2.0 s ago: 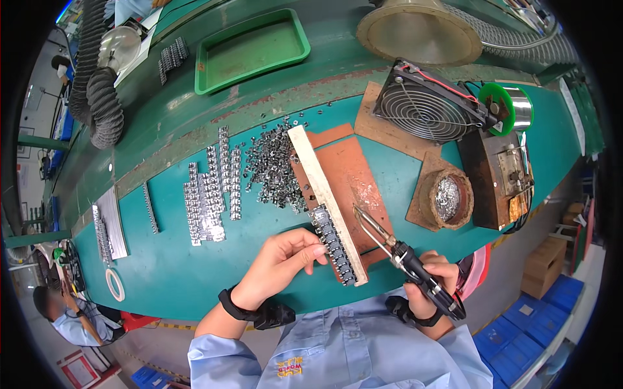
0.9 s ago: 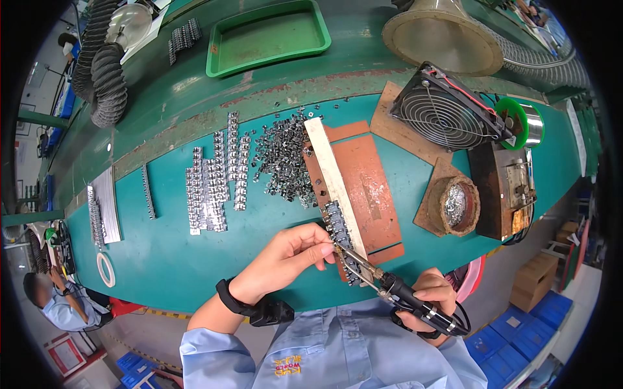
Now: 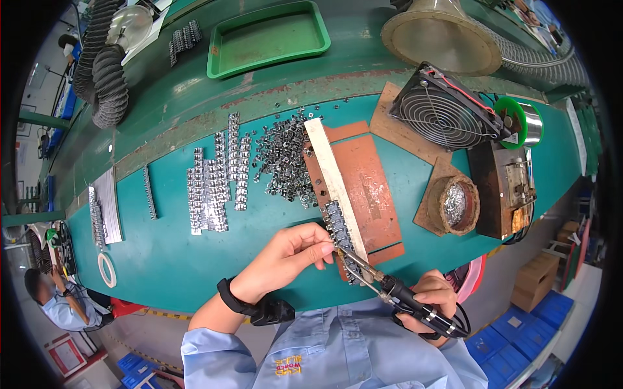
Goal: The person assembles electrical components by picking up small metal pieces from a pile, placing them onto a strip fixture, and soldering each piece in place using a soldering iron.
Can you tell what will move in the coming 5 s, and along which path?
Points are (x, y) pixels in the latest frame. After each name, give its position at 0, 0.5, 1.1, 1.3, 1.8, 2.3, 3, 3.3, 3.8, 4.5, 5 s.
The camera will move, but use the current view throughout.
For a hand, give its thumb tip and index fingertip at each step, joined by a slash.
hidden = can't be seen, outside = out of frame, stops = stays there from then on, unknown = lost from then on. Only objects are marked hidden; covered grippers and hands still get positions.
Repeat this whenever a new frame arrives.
black soldering iron: (396, 289) (422, 248) (418, 247) (419, 247) (418, 246) (415, 246) (415, 247) (414, 246) (417, 256) (399, 295) (403, 296)
small metal piece: hidden hidden (270, 193) (274, 194) (304, 219) (329, 259) (335, 255) stops
left hand: (331, 247)/(331, 251) (331, 248)/(332, 252) (265, 200)/(259, 196) (268, 200)/(264, 195) (294, 224)/(291, 220) (323, 268)/(324, 258) (330, 256)/(322, 238) stops
right hand: (394, 316)/(419, 296) (411, 275)/(437, 260) (412, 276)/(435, 258) (412, 276)/(436, 259) (410, 273)/(433, 258) (407, 272)/(430, 258) (404, 273)/(431, 261) (404, 273)/(431, 260) (405, 283)/(434, 269) (396, 321)/(419, 301) (399, 319)/(424, 300)

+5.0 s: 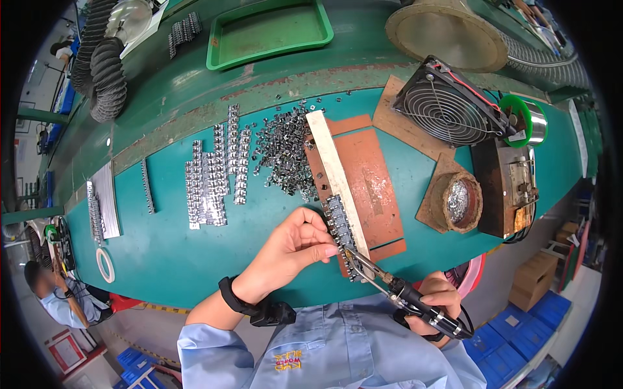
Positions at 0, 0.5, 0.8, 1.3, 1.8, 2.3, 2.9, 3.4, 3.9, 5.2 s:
black soldering iron: (404, 293) (400, 293) (412, 289) (417, 239) (415, 240) (413, 239) (413, 238) (412, 238) (411, 238) (399, 297)
small metal piece: hidden hidden hidden hidden hidden (287, 201) (325, 243) (332, 256) (340, 256) hidden
left hand: (333, 250)/(324, 231) (331, 249)/(323, 231) (330, 249)/(322, 232) (327, 249)/(321, 234) (265, 195)/(261, 186) (283, 210)/(278, 203) (320, 248)/(322, 243) (325, 261)/(323, 244) (334, 261)/(328, 236) unknown
right hand: (399, 316)/(425, 298) (398, 316)/(422, 298) (404, 312)/(429, 293) (407, 267)/(427, 248) (407, 269)/(427, 249) (406, 265)/(426, 248) (405, 265)/(426, 246) (404, 268)/(424, 248) (404, 269)/(425, 248) (402, 316)/(415, 299)

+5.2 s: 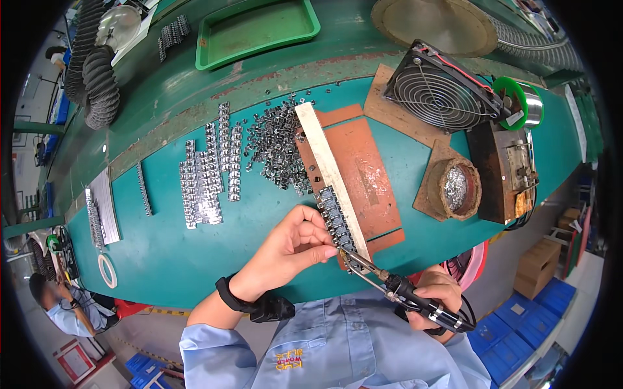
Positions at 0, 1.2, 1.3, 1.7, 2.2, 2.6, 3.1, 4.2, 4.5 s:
black soldering iron: (400, 289) (422, 279) (431, 269) (419, 229) (418, 229) (418, 231) (413, 227) (410, 234) (411, 235)
small metal piece: hidden hidden hidden hidden hidden hidden (253, 169) (328, 254) (332, 251)
right hand: (404, 309)/(417, 291) (417, 310)/(436, 284) (421, 303)/(441, 276) (409, 260)/(428, 237) (412, 260)/(428, 235) (413, 257)/(428, 235) (408, 254)/(423, 233) (400, 257)/(422, 241) (402, 259)/(420, 242)

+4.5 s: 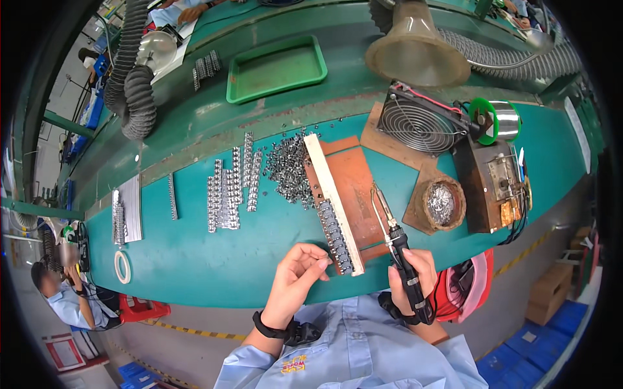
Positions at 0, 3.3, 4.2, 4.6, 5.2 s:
black soldering iron: (399, 245) (392, 299) (402, 244) (402, 245) (397, 243)
right hand: (392, 268)/(406, 251) (393, 321)/(403, 302) (398, 269)/(413, 249) (399, 270)/(414, 249) (395, 265)/(409, 249)

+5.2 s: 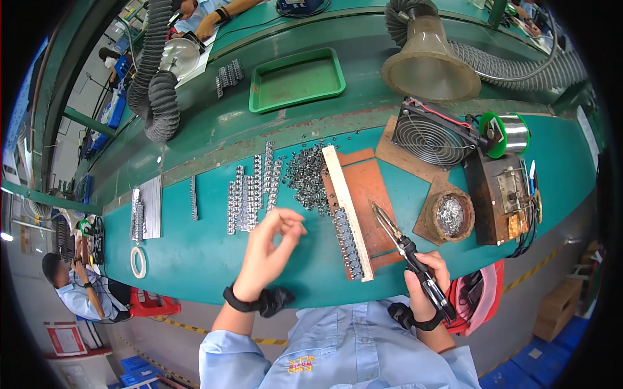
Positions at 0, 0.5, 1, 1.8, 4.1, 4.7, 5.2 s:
black soldering iron: (408, 252) (407, 251) (407, 251) (409, 253) (399, 310) (417, 298) (411, 305)
small metal piece: (301, 222) (333, 274) (348, 275) (350, 273) hidden (352, 274) hidden
left hand: (301, 231)/(298, 223) (330, 278)/(333, 269) (342, 275)/(338, 265) (346, 273)/(340, 263) unknown
right hand: (405, 273)/(419, 258) (405, 274)/(418, 257) (404, 276)/(418, 257) (406, 278)/(420, 259) (398, 331)/(409, 314) (407, 326)/(426, 304) (403, 330)/(423, 309)

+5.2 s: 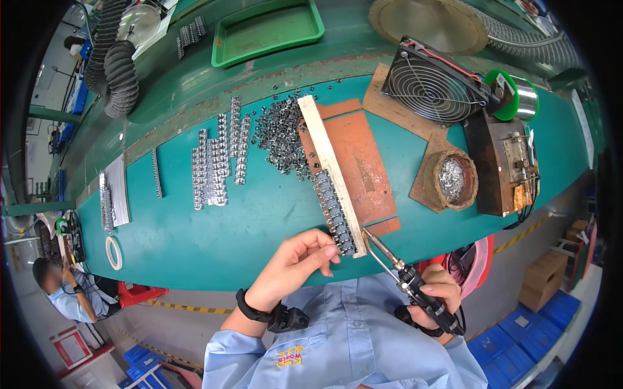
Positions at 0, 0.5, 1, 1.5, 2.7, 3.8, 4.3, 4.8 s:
black soldering iron: (410, 281) (413, 263) (406, 234) (407, 234) (401, 215) stops
left hand: (332, 250)/(333, 253) (322, 243)/(326, 244) (300, 185)/(300, 176) (278, 188)/(277, 184) (323, 259)/(321, 250) (335, 256)/(327, 244) stops
right hand: (401, 308)/(424, 286) (400, 289)/(423, 272) (399, 250)/(416, 236) (392, 244)/(407, 226) stops

